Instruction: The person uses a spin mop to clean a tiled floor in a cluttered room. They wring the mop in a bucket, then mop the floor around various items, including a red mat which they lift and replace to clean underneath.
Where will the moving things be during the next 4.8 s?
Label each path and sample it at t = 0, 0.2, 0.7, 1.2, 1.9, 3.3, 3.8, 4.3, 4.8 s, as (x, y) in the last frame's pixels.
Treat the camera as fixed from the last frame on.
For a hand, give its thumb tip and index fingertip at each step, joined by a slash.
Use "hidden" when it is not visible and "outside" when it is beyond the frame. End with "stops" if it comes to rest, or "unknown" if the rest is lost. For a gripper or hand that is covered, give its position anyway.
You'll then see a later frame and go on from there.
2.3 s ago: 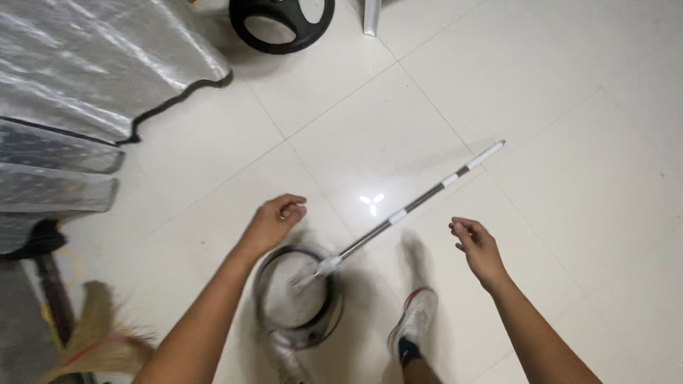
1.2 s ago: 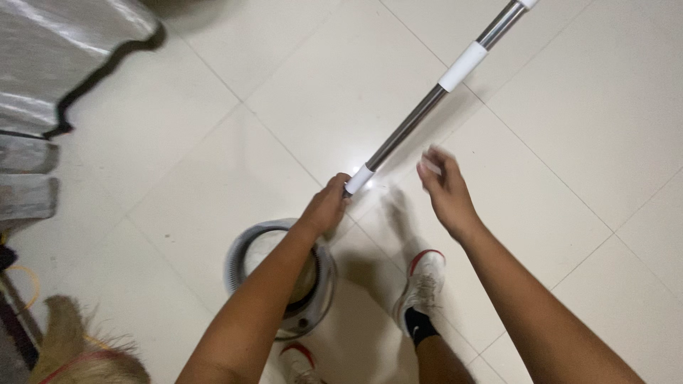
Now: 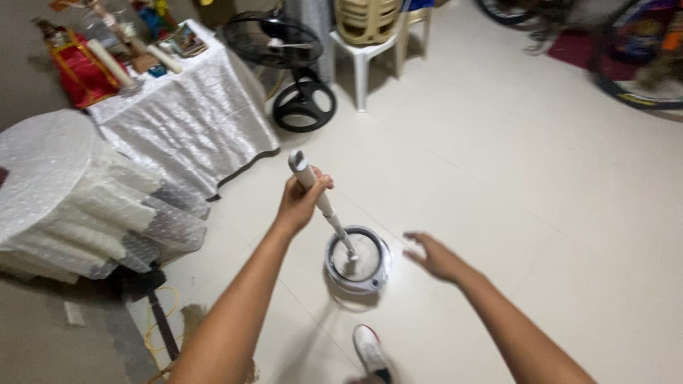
spin mop with steel handle and round white head: (329, 213) (326, 215) (318, 213) (323, 213) (357, 239) (302, 251) (295, 238) (329, 259) (335, 262)
round grey mop bucket: (357, 261) (355, 261) (369, 263) (358, 282) (314, 287) (302, 292) stops
left hand: (329, 178)/(324, 181) (320, 178)/(319, 181) (306, 184)/(304, 185) (319, 174)/(321, 179) (394, 224)/(396, 226) (404, 170)/(371, 170) (372, 203)/(350, 194) (373, 260)/(359, 253) (382, 272)/(373, 267)
right hand: (403, 253)/(405, 234) (439, 227)/(441, 210) (479, 232)/(482, 216) (485, 273)/(492, 262) (442, 315)/(465, 313) outside (327, 338)/(363, 337) outside (324, 317)/(352, 324)

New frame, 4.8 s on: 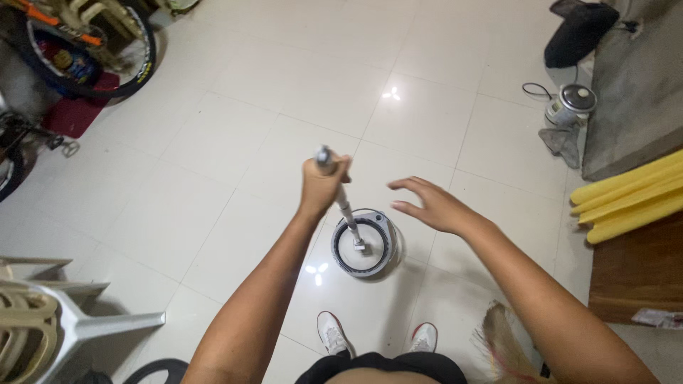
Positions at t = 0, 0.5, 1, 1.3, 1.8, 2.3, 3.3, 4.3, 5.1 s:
spin mop with steel handle and round white head: (344, 205) (323, 184) (333, 194) (348, 232) (347, 224) (364, 197) (358, 246) (286, 288) (295, 149)
left hand: (349, 158)/(344, 169) (323, 52)/(313, 91) (348, 139)/(337, 165) (362, 190)/(355, 200) (363, 186)/(353, 201) (390, 93)/(381, 128) (373, 210)/(366, 213) (277, 194)/(277, 205) (258, 39)/(263, 76)
right hand: (393, 207)/(391, 188) (303, 158)/(315, 117) (337, 202)/(323, 183) (350, 224)/(343, 219) (350, 220)/(347, 217) (347, 179)/(342, 160) (363, 244)/(364, 222) (346, 281)/(345, 263) (305, 171)/(314, 166)

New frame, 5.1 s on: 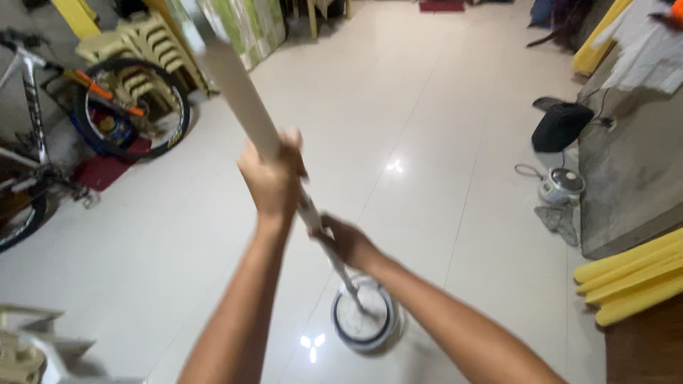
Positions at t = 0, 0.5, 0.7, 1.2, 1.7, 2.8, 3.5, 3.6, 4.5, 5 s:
spin mop with steel handle and round white head: (307, 211) (297, 188) (264, 149) (284, 96) (290, 89) (245, 34) outside outside outside outside
left hand: (294, 130)/(293, 154) (288, 126)/(288, 148) (236, 82)/(233, 100) (200, 23)/(204, 44) outside/(189, 18) (213, 10)/(219, 20) outside outside outside outside
right hand: (312, 232)/(319, 228) (296, 190)/(296, 171) (341, 197)/(342, 185) (373, 189)/(380, 166) (395, 148)/(397, 139) (306, 79)/(326, 67) (342, 11)/(350, 12) (350, 8)/(357, 8) outside outside

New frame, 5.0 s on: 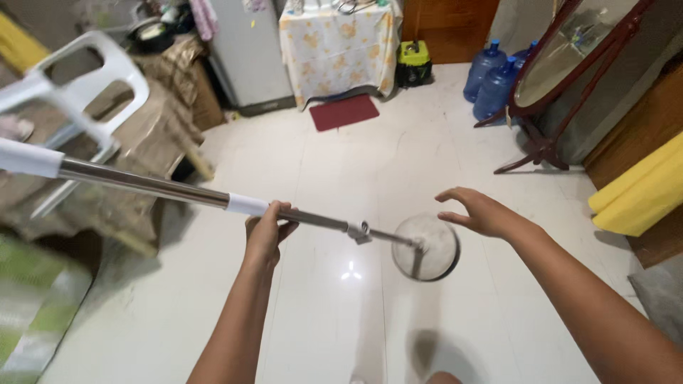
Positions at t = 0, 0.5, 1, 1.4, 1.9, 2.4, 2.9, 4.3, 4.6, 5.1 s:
spin mop with steel handle and round white head: (256, 207) (299, 121) (318, 77) (340, 34) (352, 17) (373, 16) outside outside outside outside
left hand: (280, 201)/(287, 205) (320, 122)/(322, 127) (335, 77)/(336, 81) (357, 39)/(355, 44) (365, 26)/(363, 28) (387, 28)/(385, 31) outside outside outside outside
right hand: (440, 216)/(438, 198) (456, 116)/(455, 110) (446, 58)/(444, 55) (449, 34)/(448, 33) (446, 4)/(444, 5) outside outside outside outside outside

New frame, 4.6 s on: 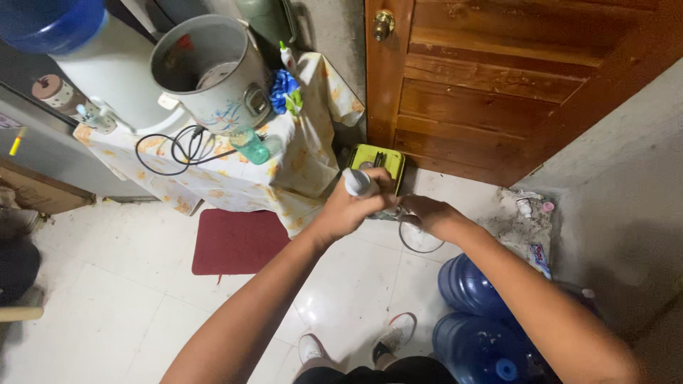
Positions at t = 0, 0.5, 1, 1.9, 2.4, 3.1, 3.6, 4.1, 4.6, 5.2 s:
spin mop with steel handle and round white head: (393, 205) (334, 209) (360, 220) (400, 249) (357, 259) (301, 298) (381, 261) (330, 271) (365, 248) (346, 252)
left hand: (391, 197)/(385, 196) (303, 214)/(290, 227) (322, 236)/(306, 240) (396, 295)/(387, 306) (314, 282)/(313, 289) (201, 337)/(208, 340) (318, 285)/(320, 290) (280, 290)/(278, 301) (326, 267)/(325, 276) (260, 255)/(265, 267)
right hand: (404, 219)/(404, 209) (352, 211)/(357, 218) (365, 224)/(372, 212) (402, 252)/(395, 242) (396, 283)/(388, 252) (391, 310)/(380, 284) (377, 282)/(369, 251) (347, 285)/(337, 256) (382, 261)/(371, 238) (367, 269)/(355, 246)

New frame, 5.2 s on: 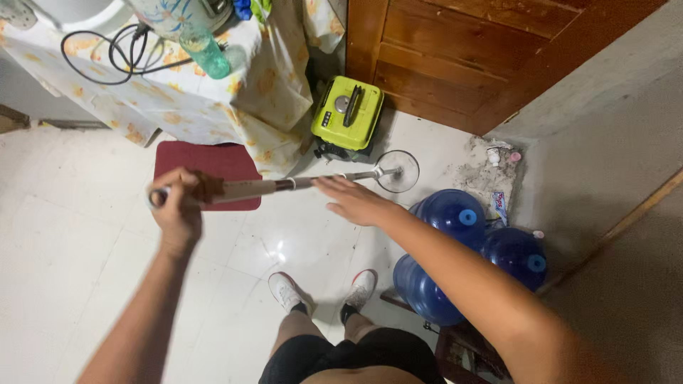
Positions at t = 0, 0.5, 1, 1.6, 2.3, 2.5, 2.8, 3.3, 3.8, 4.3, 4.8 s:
spin mop with steel handle and round white head: (299, 183) (340, 193) (352, 193) (296, 182) (290, 184) (304, 202) (361, 188) (331, 193) (397, 182) (395, 177) (349, 176)
left hand: (189, 181)/(197, 196) (269, 211)/(274, 218) (298, 215)/(296, 225) (208, 180)/(216, 187) (229, 170)/(234, 179) (253, 201)/(253, 210) (332, 191)/(328, 199) (274, 186)/(275, 195) (363, 190)/(363, 191) (359, 181)/(362, 183) (289, 154)/(294, 163)
right hand: (328, 207)/(315, 180) (335, 215)/(327, 181) (357, 219)/(352, 187) (483, 219)/(500, 161) (452, 247)/(478, 196) (465, 266)/(494, 218) (477, 267)/(498, 219) (496, 259)/(517, 210) (545, 282)/(572, 233) (530, 263)/(547, 220) (524, 255)/(543, 214)

